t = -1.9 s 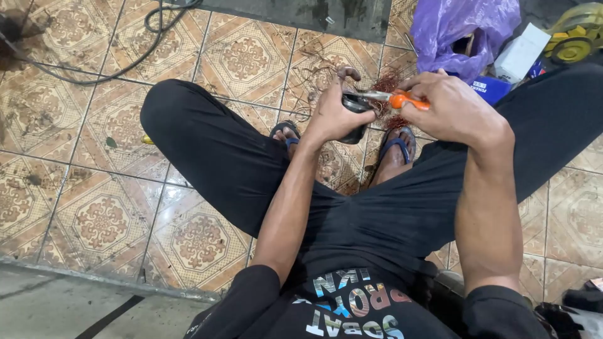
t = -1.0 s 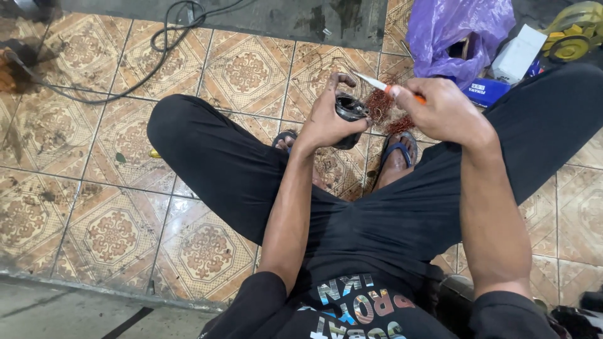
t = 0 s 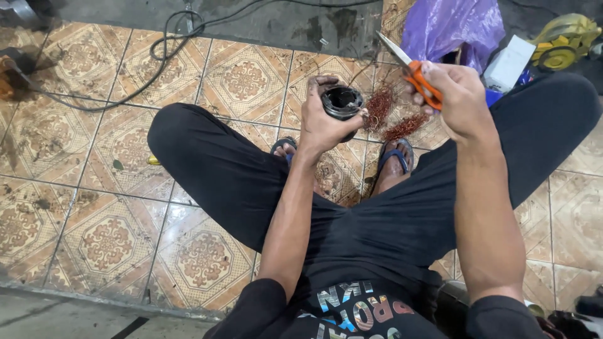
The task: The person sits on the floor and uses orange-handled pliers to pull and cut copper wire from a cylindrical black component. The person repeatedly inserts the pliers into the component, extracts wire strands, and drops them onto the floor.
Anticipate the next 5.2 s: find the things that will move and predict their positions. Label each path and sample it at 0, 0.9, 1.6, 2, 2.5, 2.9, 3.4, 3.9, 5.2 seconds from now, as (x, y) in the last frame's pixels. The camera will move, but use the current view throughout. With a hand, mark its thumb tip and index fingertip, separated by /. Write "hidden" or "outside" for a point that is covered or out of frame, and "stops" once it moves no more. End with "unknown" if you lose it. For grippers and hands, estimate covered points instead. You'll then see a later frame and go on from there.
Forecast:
orange-handled pliers: (415, 72) (355, 122) (336, 123) (339, 123) (335, 125) (329, 130) (328, 126) (335, 117) (341, 137)
black cylindrical motor housing: (342, 106) (298, 98) (316, 101) (318, 99) (299, 99) (298, 98) (295, 95) (310, 96) (299, 98)
left hand: (361, 115)/(336, 81) (276, 78)/(287, 84) (304, 73)/(311, 78) (305, 72)/(307, 78) (279, 76)/(288, 81) (276, 76)/(286, 83) (270, 74)/(280, 78) (292, 77)/(307, 72) (273, 82)/(298, 74)
right hand: (425, 70)/(405, 80) (363, 121)/(354, 137) (345, 112)/(351, 130) (342, 119)/(352, 135) (334, 125)/(341, 150) (344, 122)/(348, 139) (346, 118)/(352, 135) (350, 112)/(350, 127) (352, 148)/(345, 155)

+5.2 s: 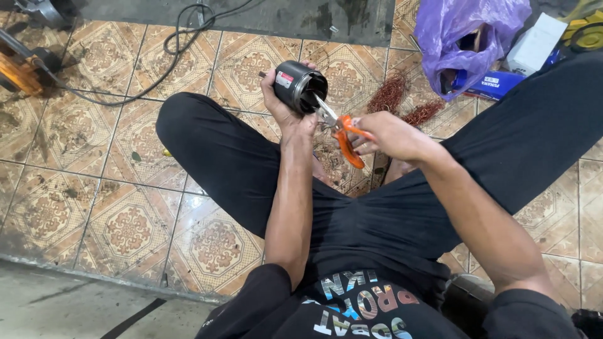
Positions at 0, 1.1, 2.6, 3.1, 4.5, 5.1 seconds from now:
orange-handled pliers: (343, 126) (354, 130) (346, 107) (353, 110) (356, 116) (370, 114)
black cylindrical motor housing: (300, 87) (297, 86) (317, 92) (323, 94) (320, 95) (315, 94)
left hand: (273, 71)/(299, 63) (271, 73)/(290, 63) (295, 70)/(305, 69) (305, 71)/(310, 72) (304, 71)/(309, 75) (298, 70)/(304, 76)
right hand: (354, 136)/(347, 144) (359, 124)/(372, 149) (339, 117)/(359, 109) (346, 119)/(364, 115) (357, 125)/(364, 122) (373, 122)/(372, 117)

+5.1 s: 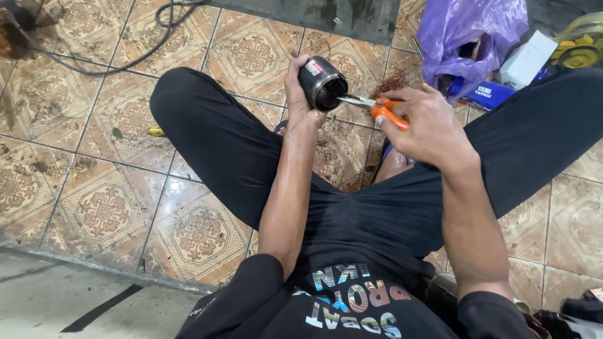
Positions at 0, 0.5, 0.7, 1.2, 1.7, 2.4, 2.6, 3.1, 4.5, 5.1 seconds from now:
orange-handled pliers: (379, 108) (372, 107) (369, 107) (369, 112) (363, 100) (421, 92) (418, 98) (410, 101) (408, 96) (402, 96)
black cylindrical motor housing: (321, 83) (318, 83) (321, 83) (320, 81) (336, 84) (356, 107) (361, 111) (364, 113) (357, 100) (359, 93)
thin copper wire strand: hidden hidden hidden hidden hidden (325, 52) (344, 53) (342, 59) (358, 63) (365, 57)
left hand: (307, 55)/(311, 62) (301, 56)/(305, 64) (305, 56)/(309, 64) (304, 55)/(313, 62) (325, 53)/(327, 61) (373, 99)/(362, 62) (380, 109)/(373, 66) (383, 113)/(380, 68) (377, 102)/(357, 54) (379, 101)/(355, 54)
right hand: (382, 116)/(379, 112) (372, 120)/(377, 118) (368, 120)/(373, 111) (369, 121)/(379, 131) (362, 102)/(373, 125) (423, 100)/(441, 118) (423, 107)/(439, 120) (412, 109)/(428, 124) (414, 99)/(425, 120) (412, 101)/(420, 120)

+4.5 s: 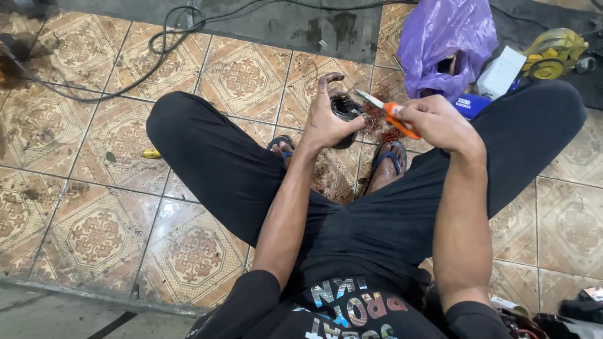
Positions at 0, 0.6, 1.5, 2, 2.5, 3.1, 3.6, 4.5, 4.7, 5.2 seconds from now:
orange-handled pliers: (392, 111) (386, 111) (390, 96) (386, 98) (363, 118) (333, 117) (338, 118) (352, 119) (345, 125) (338, 125)
black cylindrical motor housing: (345, 117) (346, 110) (340, 99) (334, 99) (303, 100) (310, 97) (310, 96) (296, 95) (299, 95) (303, 95)
thin copper wire strand: (344, 83) (350, 77) (335, 58) (323, 60) (304, 62) (287, 65) (293, 57) (256, 78) (257, 87) (253, 96)
left hand: (364, 117)/(342, 74) (365, 116)/(340, 75) (362, 108)/(343, 79) (355, 100)/(339, 86) (282, 76)/(293, 84) (291, 74)/(301, 79) (290, 71)/(304, 74) (271, 76)/(281, 78) (278, 75)/(285, 80) (281, 75)/(290, 81)
right hand: (398, 114)/(409, 132) (395, 115)/(404, 133) (397, 90)/(399, 107) (391, 96)/(395, 116) (372, 110)/(372, 121) (352, 107)/(338, 121) (350, 115)/(357, 131) (354, 130)/(370, 144) (346, 135)/(355, 142) (339, 134)/(346, 138)

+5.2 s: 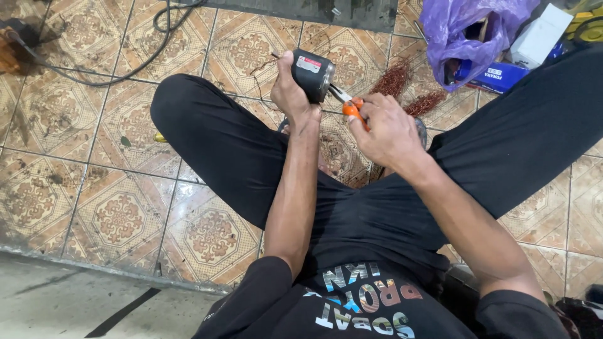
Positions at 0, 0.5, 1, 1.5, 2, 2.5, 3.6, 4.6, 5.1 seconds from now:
orange-handled pliers: (351, 107) (346, 107) (349, 113) (367, 103) (415, 89) (412, 68) (471, 14) (432, 29) (375, 100)
black cylindrical motor housing: (312, 75) (312, 73) (308, 75) (334, 82) (340, 85) (355, 102) (371, 95) (355, 90) (320, 77)
thin copper wire strand: (258, 79) (259, 67) (289, 52) (319, 38) (309, 52) (313, 50) (397, 46) hidden hidden
left hand: (288, 54)/(298, 61) (290, 54)/(299, 59) (283, 51)/(294, 55) (320, 48)/(322, 56) (337, 60)/(340, 65) (378, 87)/(357, 63) (395, 98)/(383, 66) (357, 64)/(362, 66) (300, 52)/(308, 59)
right hand: (352, 118)/(360, 121) (347, 113)/(360, 129) (353, 119)/(371, 139) (372, 105)/(382, 124) (429, 94)/(414, 114) (413, 67)/(420, 80) (491, 5)/(473, 20) (451, 19)/(419, 34) (393, 92)/(371, 115)

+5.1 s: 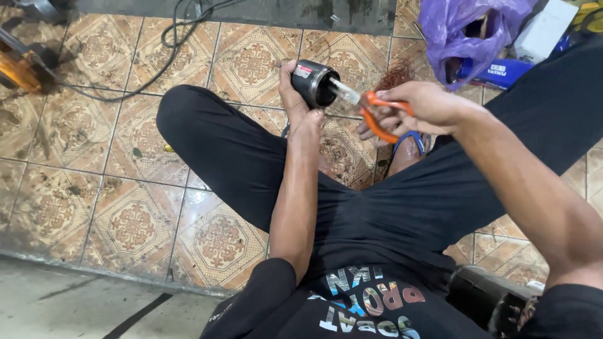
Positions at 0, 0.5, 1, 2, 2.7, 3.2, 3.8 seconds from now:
orange-handled pliers: (366, 104) (351, 104) (353, 104) (362, 113) (347, 112) (348, 106) (346, 112)
black cylindrical motor housing: (315, 84) (320, 82) (321, 81) (303, 81) (315, 84) (324, 84) (307, 84)
left hand: (294, 61)/(302, 67) (301, 58)/(308, 60) (302, 56)/(311, 58) (277, 63)/(293, 56) (295, 60)/(311, 60) (305, 61)/(321, 62) (285, 63)/(293, 67)
right hand: (382, 95)/(363, 118) (365, 95)/(372, 114) (362, 107)/(372, 117) (373, 113)/(364, 132) (365, 101)/(369, 122) (366, 103)/(362, 115) (362, 112)/(363, 128)

